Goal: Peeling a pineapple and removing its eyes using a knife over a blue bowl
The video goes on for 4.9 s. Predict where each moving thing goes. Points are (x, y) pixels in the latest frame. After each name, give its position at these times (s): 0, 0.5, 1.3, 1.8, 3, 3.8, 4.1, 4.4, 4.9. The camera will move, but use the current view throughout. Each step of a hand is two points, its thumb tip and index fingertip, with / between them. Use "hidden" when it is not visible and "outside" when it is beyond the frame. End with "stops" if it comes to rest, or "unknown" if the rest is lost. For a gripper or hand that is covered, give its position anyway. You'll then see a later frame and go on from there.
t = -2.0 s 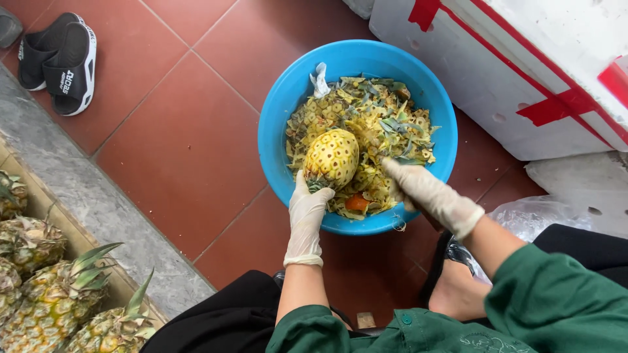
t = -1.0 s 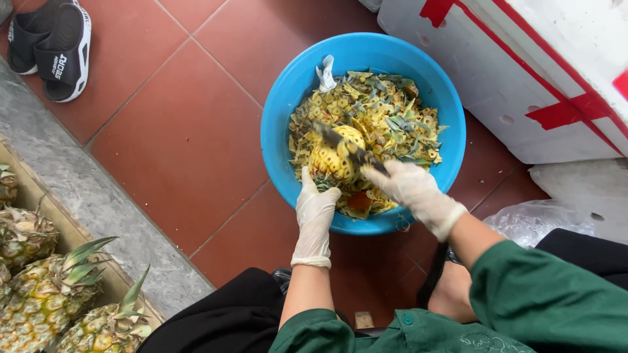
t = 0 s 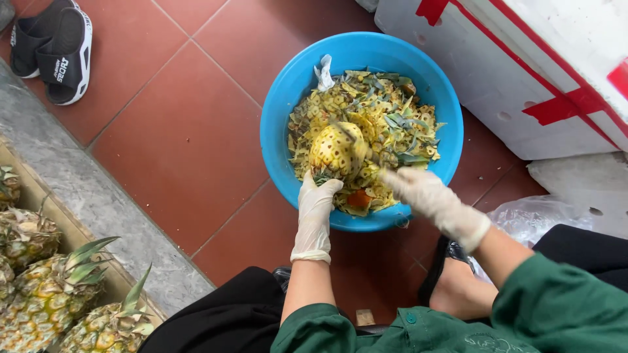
knife with dark blade: (371, 160) (369, 142) (399, 141) (364, 157) (376, 158) (406, 163) (372, 179) (364, 152) (371, 173)
left hand: (339, 183)/(310, 170) (342, 182)/(311, 171) (334, 186)/(302, 160) (333, 186)/(300, 159) (335, 191)/(302, 160) (347, 181)/(312, 170) (343, 184)/(306, 165) stops
right hand: (381, 172)/(397, 195) (369, 147)/(387, 175) (396, 139)/(396, 173) (369, 172)/(395, 185) (385, 169)/(405, 191) (400, 156)/(412, 184) (381, 198)/(404, 200) (370, 176)/(391, 183) (384, 191)/(410, 199)

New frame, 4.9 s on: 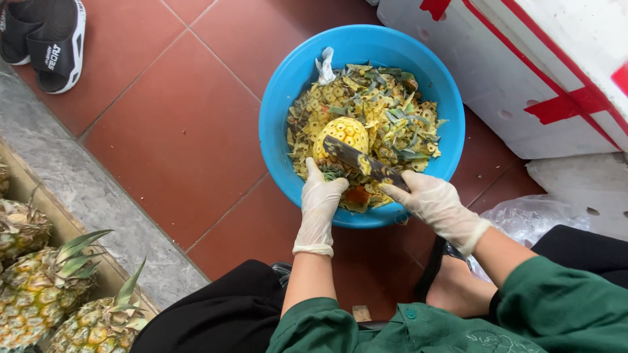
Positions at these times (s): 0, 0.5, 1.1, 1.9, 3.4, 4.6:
knife with dark blade: (372, 168) (373, 147) (369, 146) (371, 138) (371, 160) (403, 146)
left hand: (344, 183)/(306, 159) (344, 184)/(307, 157) (343, 183)/(306, 154) (341, 188)/(306, 152) (346, 180)/(314, 163) (342, 184)/(306, 146)
right hand: (385, 186)/(411, 195) (377, 159)/(398, 183) (371, 155)/(394, 176) (362, 146)/(390, 168) (378, 180)/(409, 190) (398, 136)/(405, 170)

